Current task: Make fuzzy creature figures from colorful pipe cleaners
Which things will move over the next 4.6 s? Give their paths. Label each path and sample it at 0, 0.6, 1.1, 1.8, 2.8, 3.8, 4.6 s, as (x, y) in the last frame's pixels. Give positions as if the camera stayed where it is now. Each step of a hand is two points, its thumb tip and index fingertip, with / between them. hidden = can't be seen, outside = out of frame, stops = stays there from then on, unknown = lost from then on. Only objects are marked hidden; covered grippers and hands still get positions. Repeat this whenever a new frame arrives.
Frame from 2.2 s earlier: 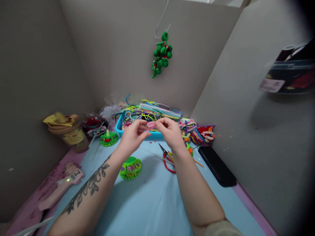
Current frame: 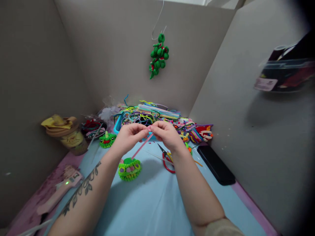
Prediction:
pink pipe cleaner: (150, 131) (150, 131) (148, 132) (149, 132) (149, 131) (146, 132) (154, 123)
left hand: (150, 131)/(149, 134) (149, 131)/(149, 134) (147, 130)/(147, 133) (146, 129)/(147, 133) (148, 128)/(148, 127) (146, 128)/(145, 128) (164, 144)/(162, 151)
right hand: (151, 127)/(153, 132) (150, 127)/(153, 133) (148, 129)/(148, 131) (147, 132)/(149, 134) (149, 128)/(149, 127) (146, 127)/(148, 129) (159, 119)/(158, 123)

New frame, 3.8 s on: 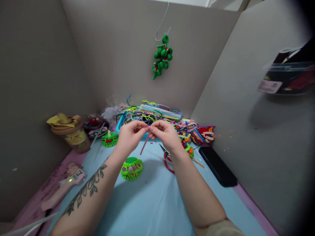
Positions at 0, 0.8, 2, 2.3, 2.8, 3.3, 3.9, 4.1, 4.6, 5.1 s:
pink pipe cleaner: (149, 132) (157, 122) (148, 126) (148, 130) (150, 131) (150, 128) (151, 130) (151, 130) (152, 129) (151, 128)
left hand: (149, 128)/(148, 128) (167, 143)/(165, 151) (148, 124)/(148, 128) (151, 131)/(144, 140) (152, 131)/(145, 141) (148, 128)/(143, 135) (152, 130)/(147, 138) (153, 131)/(147, 139) (151, 131)/(144, 137) (149, 129)/(145, 136)
right hand: (149, 127)/(151, 129) (162, 119)/(161, 123) (154, 124)/(154, 128) (154, 129)/(154, 132) (154, 130)/(156, 133) (152, 127)/(153, 129) (154, 129)/(154, 129) (154, 130)/(154, 130) (155, 127)/(154, 130) (155, 126)/(152, 123)

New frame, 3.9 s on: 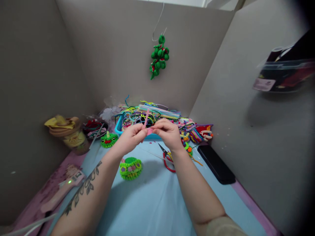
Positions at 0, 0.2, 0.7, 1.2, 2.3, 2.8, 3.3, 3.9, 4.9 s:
left hand: (150, 130)/(145, 138) (151, 131)/(145, 139) (149, 131)/(142, 137) (147, 129)/(143, 136) (148, 130)/(144, 137) (150, 129)/(150, 133) (150, 128)/(148, 133) (151, 131)/(151, 137) (147, 129)/(147, 132)

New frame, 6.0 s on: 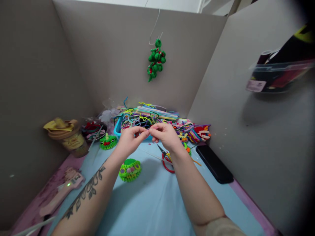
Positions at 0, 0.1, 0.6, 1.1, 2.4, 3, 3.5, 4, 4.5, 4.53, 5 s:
pink pipe cleaner: (149, 131) (149, 131) (146, 130) (145, 129) (144, 129) (143, 129) (142, 130) (142, 128) (143, 128) (144, 129) (148, 130)
left hand: (150, 132)/(149, 137) (149, 132)/(148, 136) (147, 130)/(145, 136) (143, 127)/(143, 132) (143, 127)/(141, 133) (142, 128)/(141, 133) (141, 127)/(141, 132) (141, 126)/(141, 130) (141, 126)/(140, 131) (142, 127)/(141, 132) (147, 131)/(148, 134)
right hand: (149, 130)/(150, 133) (149, 130)/(149, 132) (149, 129)/(148, 128) (146, 130)/(144, 128) (147, 128)/(144, 128) (146, 129)/(143, 127) (146, 130)/(142, 128) (144, 130)/(140, 127) (145, 130)/(141, 127) (146, 129)/(142, 127) (149, 127)/(150, 132)

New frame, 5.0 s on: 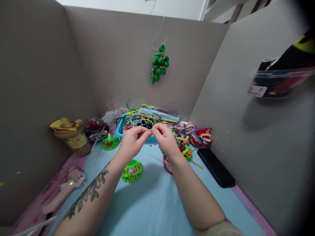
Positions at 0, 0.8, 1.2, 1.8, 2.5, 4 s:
right hand: (152, 129)/(153, 134) (149, 133)/(152, 134) (148, 133)/(147, 128) (150, 132)/(149, 130) (152, 129)/(150, 128) (153, 128)/(154, 127)

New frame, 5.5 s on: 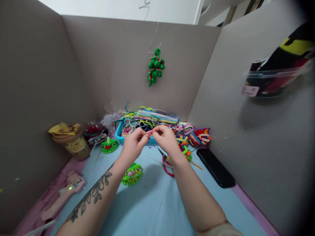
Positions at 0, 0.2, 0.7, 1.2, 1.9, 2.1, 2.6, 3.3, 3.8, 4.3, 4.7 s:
left hand: (148, 135)/(146, 140) (148, 134)/(146, 139) (144, 131)/(143, 136) (145, 134)/(145, 137) (144, 131)/(143, 135) (144, 131)/(143, 136) (143, 131)/(143, 134) (141, 130)/(140, 134) (143, 130)/(142, 134) (147, 132)/(147, 134) (148, 133)/(148, 135)
right hand: (154, 133)/(152, 134) (154, 133)/(152, 135) (149, 129)/(150, 128) (152, 131)/(153, 130) (150, 133)/(151, 132) (152, 130)/(152, 131) (152, 131)/(151, 129) (150, 132)/(149, 129) (151, 129)/(150, 132) (151, 128)/(153, 127) (152, 128)/(153, 128)

